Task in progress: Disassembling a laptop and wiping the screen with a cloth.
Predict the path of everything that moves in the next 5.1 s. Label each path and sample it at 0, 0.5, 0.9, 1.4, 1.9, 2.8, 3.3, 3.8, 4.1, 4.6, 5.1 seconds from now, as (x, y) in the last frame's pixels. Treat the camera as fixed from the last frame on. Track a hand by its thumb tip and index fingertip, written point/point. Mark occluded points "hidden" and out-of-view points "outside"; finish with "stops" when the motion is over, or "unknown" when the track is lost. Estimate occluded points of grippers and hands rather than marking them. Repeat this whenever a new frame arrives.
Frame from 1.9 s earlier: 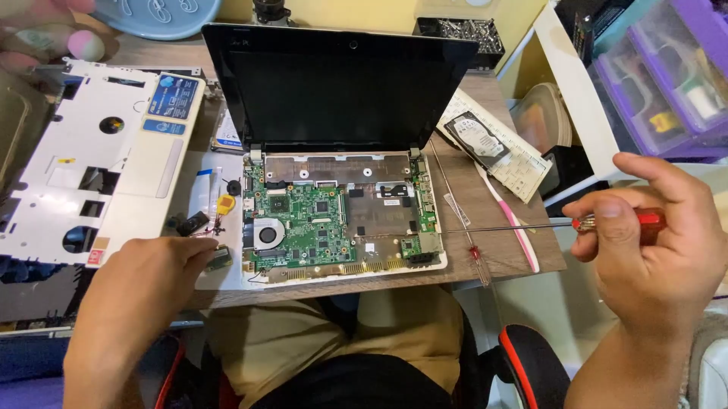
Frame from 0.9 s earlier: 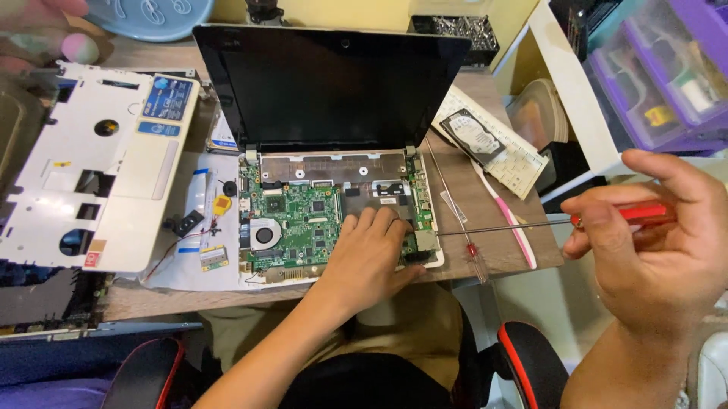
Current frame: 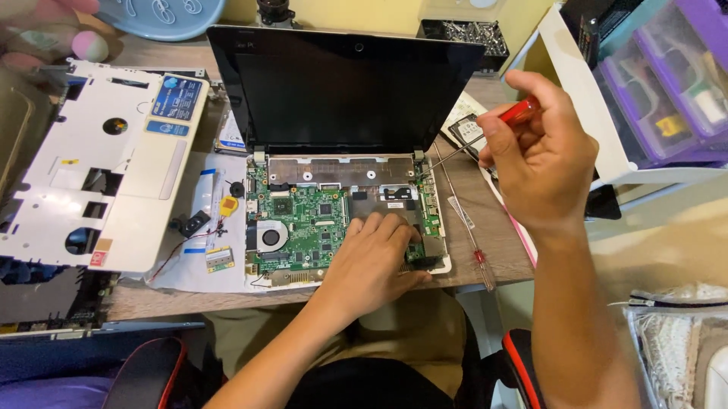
red-handled screwdriver: (487, 135) (490, 142) (487, 145) (481, 142) (468, 134) (475, 129) (483, 142) (462, 126) (472, 121) (472, 117) (479, 121)
left hand: (426, 278)/(410, 240) (428, 278)/(410, 239) (426, 277)/(411, 239) (427, 279)/(412, 239) (428, 278)/(412, 238) (428, 279)/(413, 239) (426, 281)/(415, 240) (430, 279)/(416, 239) (440, 172)/(452, 154) (448, 166)/(439, 168) (451, 168)/(456, 154)
right hand: (487, 116)/(509, 80) (494, 121)/(515, 87) (490, 123)/(510, 88) (482, 124)/(498, 75) (448, 123)/(482, 69) (487, 99)/(487, 85) (493, 116)/(501, 100) (477, 96)/(467, 76) (486, 90)/(485, 74) (475, 101)/(499, 62) (479, 91)/(519, 78)

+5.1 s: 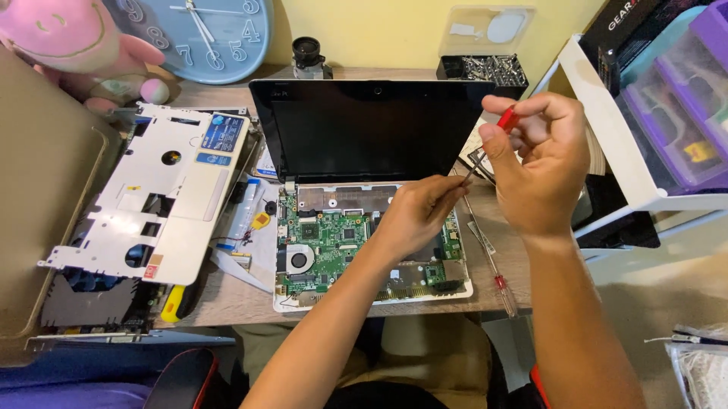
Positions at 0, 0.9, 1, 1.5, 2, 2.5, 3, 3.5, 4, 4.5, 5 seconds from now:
red-handled screwdriver: (487, 151) (486, 160) (485, 159) (483, 159) (475, 156) (485, 158) (499, 161) (557, 164) (471, 240) (523, 249) (539, 250)
left hand: (465, 194)/(471, 180) (465, 198)/(465, 193) (465, 197)/(463, 195) (464, 196)/(470, 191) (467, 200)/(455, 201) (441, 204)/(454, 193) (438, 215)/(437, 211) (441, 214)/(434, 215) (434, 199)/(434, 200) (248, 245)/(242, 240) (253, 256)/(251, 253)
right hand: (486, 125)/(522, 113) (468, 134)/(490, 91) (471, 133)/(500, 86) (481, 123)/(492, 93) (479, 131)/(492, 88) (501, 141)/(503, 106) (519, 143)/(520, 113) (610, 158)/(638, 126) (470, 249)/(455, 226) (497, 249)/(484, 223) (517, 252)/(501, 222)

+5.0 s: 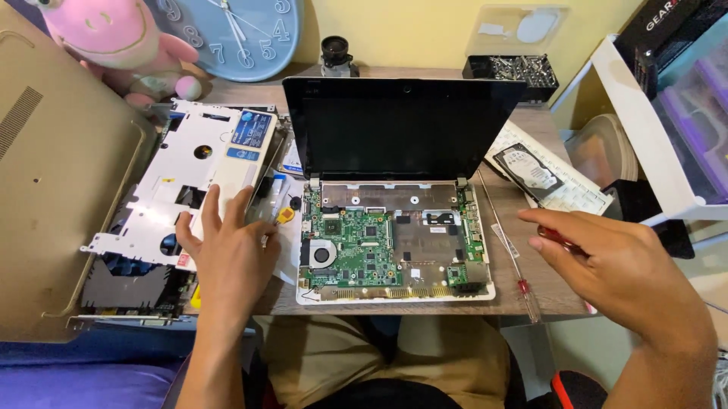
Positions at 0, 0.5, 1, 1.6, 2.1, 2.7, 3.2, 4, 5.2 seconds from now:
red-handled screwdriver: (563, 243) (614, 240) (370, 134) (340, 140) (320, 153) (320, 150) (285, 153) (296, 141) (300, 141)
left hand: (274, 241)/(272, 239) (284, 213)/(281, 203) (305, 226)/(298, 232) (307, 231)/(296, 229) (306, 231)/(297, 233) (307, 230)/(298, 229) (297, 188)/(305, 161) (310, 174)/(318, 155) (310, 174)/(323, 159)
right hand: (539, 244)/(523, 214) (604, 251)/(610, 188) (376, 119)/(395, 81) (336, 122)/(353, 85) (315, 142)/(325, 106) (315, 141)/(324, 102) (272, 148)/(260, 109) (278, 119)/(268, 91) (283, 127)/(277, 70)

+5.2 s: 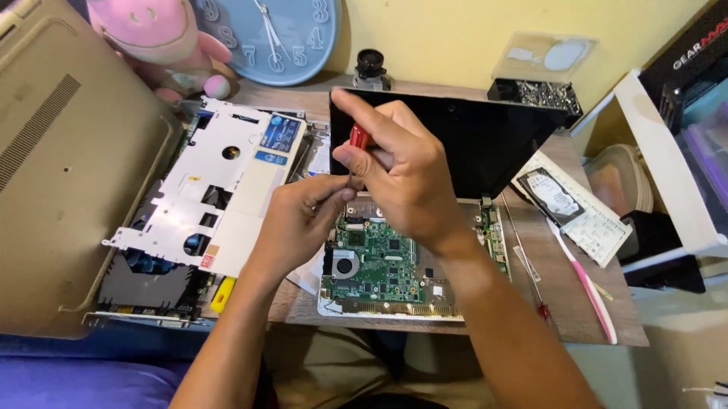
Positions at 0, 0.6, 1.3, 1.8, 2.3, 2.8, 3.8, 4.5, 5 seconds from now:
red-handled screwdriver: (355, 165) (358, 166) (364, 170) (521, 179) (632, 233) (591, 217) (576, 197) (537, 170) (547, 163)
left hand: (350, 194)/(364, 180) (356, 197)/(353, 193) (339, 226)/(336, 220) (298, 225)/(295, 223) (303, 247)/(293, 247) (419, 320)/(433, 299) (414, 322)/(422, 308) stops
right hand: (340, 150)/(342, 95) (349, 149)/(344, 108) (366, 156)/(356, 114) (537, 180)/(555, 143) (666, 223)/(718, 196) (610, 214)/(657, 193) (596, 183)/(634, 160) (544, 135)/(557, 117) (568, 142)/(570, 119)

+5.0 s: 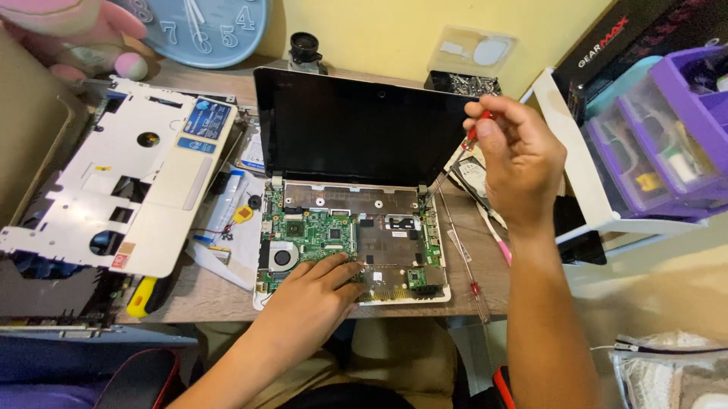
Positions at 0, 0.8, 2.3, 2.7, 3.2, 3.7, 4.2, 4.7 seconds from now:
red-handled screwdriver: (468, 143) (474, 149) (470, 155) (476, 152) (469, 150) (473, 153) (477, 155) (479, 157)
left hand: (354, 302)/(361, 289) (353, 305)/(362, 290) (352, 302)/(360, 289) (350, 303)/(360, 290) (353, 302)/(358, 290) (410, 206)/(414, 209) (414, 208)/(416, 209) (413, 206)/(415, 201)
right hand: (484, 123)/(486, 101) (499, 124)/(484, 110) (480, 117)/(482, 119) (504, 122)/(495, 125) (484, 120)/(484, 105) (476, 124)/(493, 114) (486, 131)/(501, 114) (490, 134)/(509, 115)

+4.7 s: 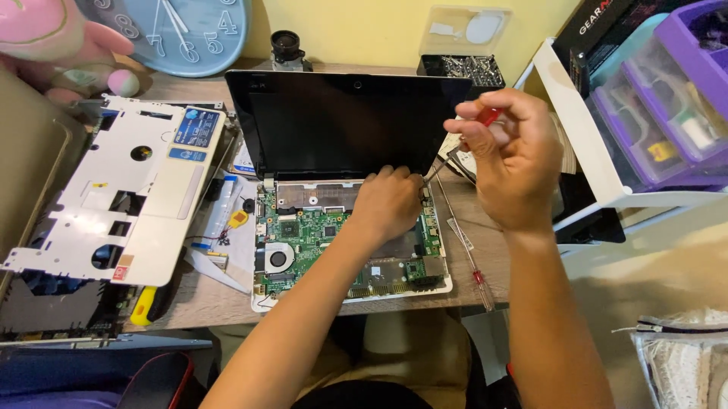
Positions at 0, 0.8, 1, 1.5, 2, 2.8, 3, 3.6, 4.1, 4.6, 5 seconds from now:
red-handled screwdriver: (462, 145) (502, 201) stops
left hand: (410, 199)/(413, 193) (410, 193)/(415, 195) (417, 192)/(417, 195) (407, 197)/(417, 194) (413, 194)/(417, 193) (414, 194)/(417, 197) (415, 194)/(417, 194) (404, 198)/(415, 192) (417, 191)/(416, 195) (259, 221)/(252, 234) (218, 246)/(210, 252)
right hand: (470, 121)/(490, 98) (514, 182)/(537, 165) (514, 183)/(539, 168) (517, 181)/(542, 164) (515, 182)/(544, 164) (516, 182)/(545, 164) (516, 182)/(544, 165) (517, 183)/(545, 163) (519, 181)/(546, 164) stops

